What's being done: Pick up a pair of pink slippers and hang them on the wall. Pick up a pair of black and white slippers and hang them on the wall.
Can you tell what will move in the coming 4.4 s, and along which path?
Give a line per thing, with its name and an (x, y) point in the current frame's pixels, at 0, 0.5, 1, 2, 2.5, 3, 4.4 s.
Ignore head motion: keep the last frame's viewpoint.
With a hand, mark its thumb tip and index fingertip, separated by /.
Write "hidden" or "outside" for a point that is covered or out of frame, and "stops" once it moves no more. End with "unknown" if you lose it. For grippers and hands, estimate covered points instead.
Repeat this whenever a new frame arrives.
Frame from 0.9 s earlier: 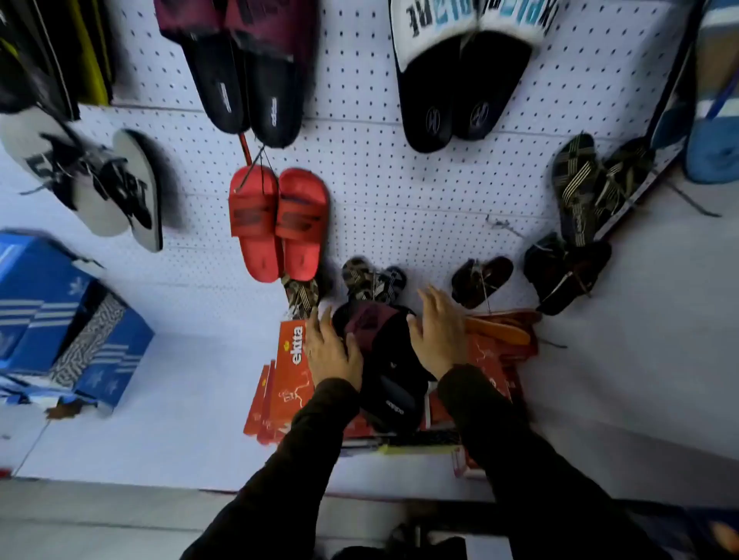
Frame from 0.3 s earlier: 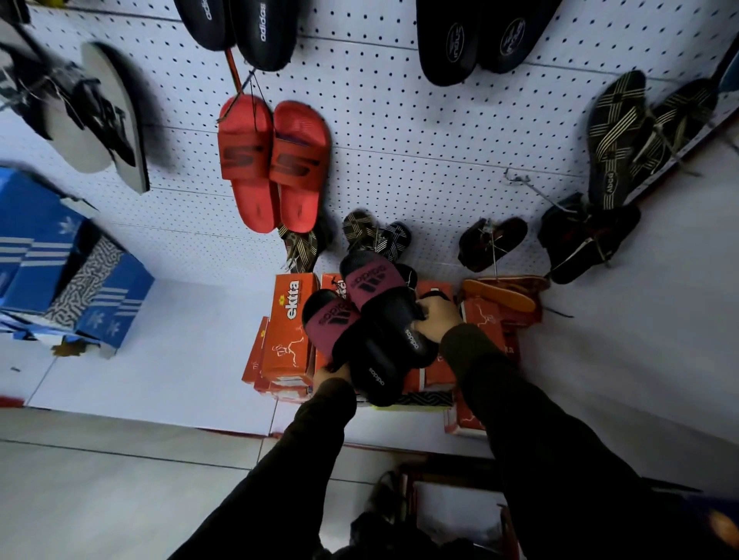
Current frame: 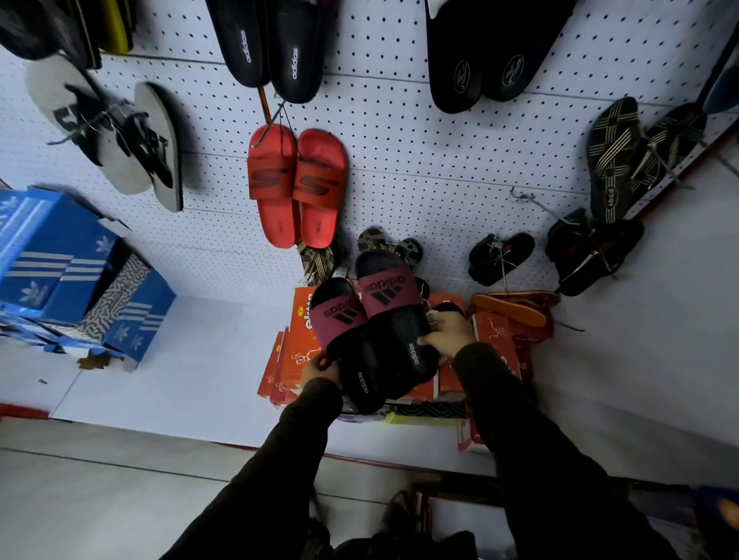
pair of pink-strapped black Adidas slippers: (371, 329) (318, 211) outside outside outside stops
pair of black and white Explore slippers: hidden (379, 334) (379, 334) (379, 334) (379, 334) (408, 331) (457, 183)
left hand: (341, 361)/(332, 354) (274, 250)/(258, 229) (134, 51)/(104, 12) (175, 75)/(165, 56) (300, 264)/(307, 263) (367, 322)/(357, 321) (387, 233)/(376, 217)
right hand: (419, 346)/(421, 332) (375, 254)/(388, 233) (299, 73)/(322, 37) (285, 110)/(311, 81) (381, 283)/(393, 273) (411, 372)/(422, 366) (490, 242)/(513, 218)

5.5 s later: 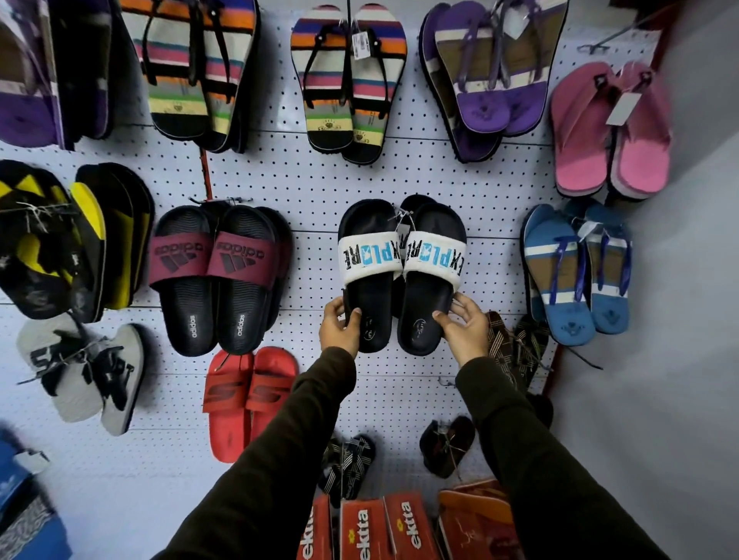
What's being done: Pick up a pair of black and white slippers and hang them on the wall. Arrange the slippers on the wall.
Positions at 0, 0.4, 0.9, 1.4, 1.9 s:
left hand: (358, 312)/(345, 300) (393, 284)/(384, 249) (378, 283)/(370, 248) (226, 284)/(215, 251) (207, 296)/(199, 260)
right hand: (437, 314)/(454, 293) (417, 283)/(428, 251) (408, 278)/(419, 249) (275, 286)/(284, 252) (229, 292)/(240, 256)

